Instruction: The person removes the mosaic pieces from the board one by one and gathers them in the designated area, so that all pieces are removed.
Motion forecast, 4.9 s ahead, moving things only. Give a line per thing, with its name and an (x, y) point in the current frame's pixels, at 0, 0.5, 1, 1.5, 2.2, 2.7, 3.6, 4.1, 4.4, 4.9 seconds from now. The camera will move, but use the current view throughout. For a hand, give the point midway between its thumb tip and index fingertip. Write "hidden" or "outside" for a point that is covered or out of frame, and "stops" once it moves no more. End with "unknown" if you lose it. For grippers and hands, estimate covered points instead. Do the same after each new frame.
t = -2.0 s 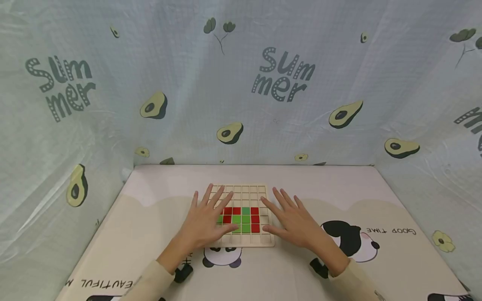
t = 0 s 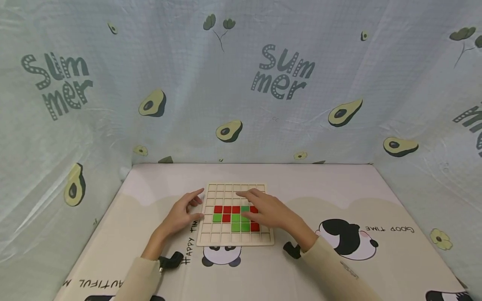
red square mosaic tile: (218, 210) (218, 210) (218, 210) (218, 210) (218, 209) (218, 209) (220, 206) (236, 201) (247, 200) (265, 193)
right hand: (236, 204) (229, 201) (220, 199) (215, 203) (216, 208) (216, 209) (218, 202) (234, 198) (246, 197) (263, 190)

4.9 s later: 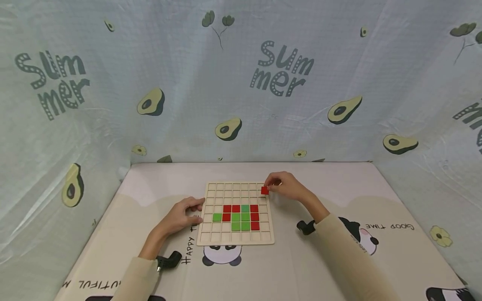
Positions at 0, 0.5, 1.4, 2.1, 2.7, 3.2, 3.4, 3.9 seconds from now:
red square mosaic tile: (265, 191) (279, 188) stops
right hand: (263, 187) (277, 185) (282, 184) (282, 185) stops

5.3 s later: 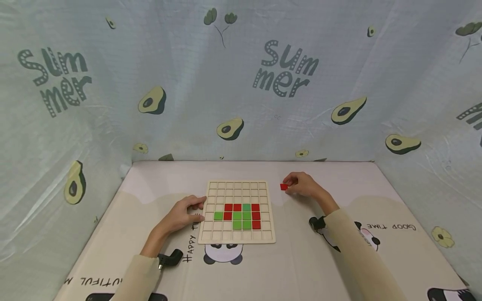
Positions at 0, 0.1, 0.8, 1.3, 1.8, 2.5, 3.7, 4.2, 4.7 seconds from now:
green square mosaic tile: (218, 217) (218, 217) (218, 217) (218, 217) (218, 217) (218, 216) (217, 216) (219, 213) (231, 206)
right hand: (282, 187) (282, 187) (269, 188) (240, 195) (221, 203) (214, 216) (214, 217) (215, 214) (228, 207)

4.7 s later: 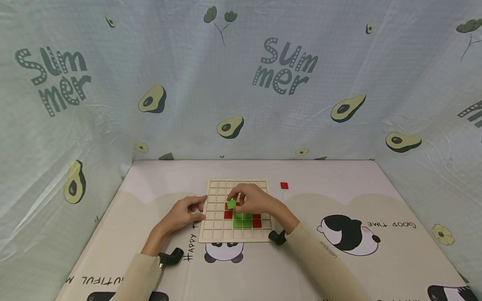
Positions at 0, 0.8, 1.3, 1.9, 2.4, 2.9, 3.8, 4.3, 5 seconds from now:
green square mosaic tile: (231, 205) (266, 192) (284, 183) (295, 185) stops
right hand: (228, 205) (262, 192) (281, 184) (293, 184) stops

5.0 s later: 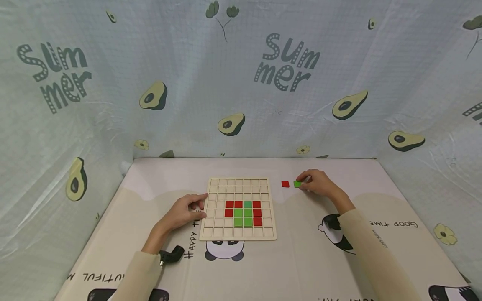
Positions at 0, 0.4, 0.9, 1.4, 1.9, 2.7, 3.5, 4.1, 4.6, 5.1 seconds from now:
right hand: (295, 185) (295, 183) (282, 181) (262, 183) (239, 190) (227, 201) stops

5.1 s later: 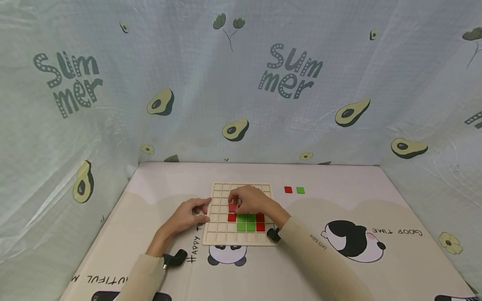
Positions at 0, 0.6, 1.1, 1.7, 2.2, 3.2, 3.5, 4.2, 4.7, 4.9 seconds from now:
red square mosaic tile: (233, 208) (238, 202) (249, 198) (268, 195) (289, 188) (314, 189) stops
right hand: (229, 207) (235, 202) (246, 199) (267, 195) (289, 189) (312, 190) stops

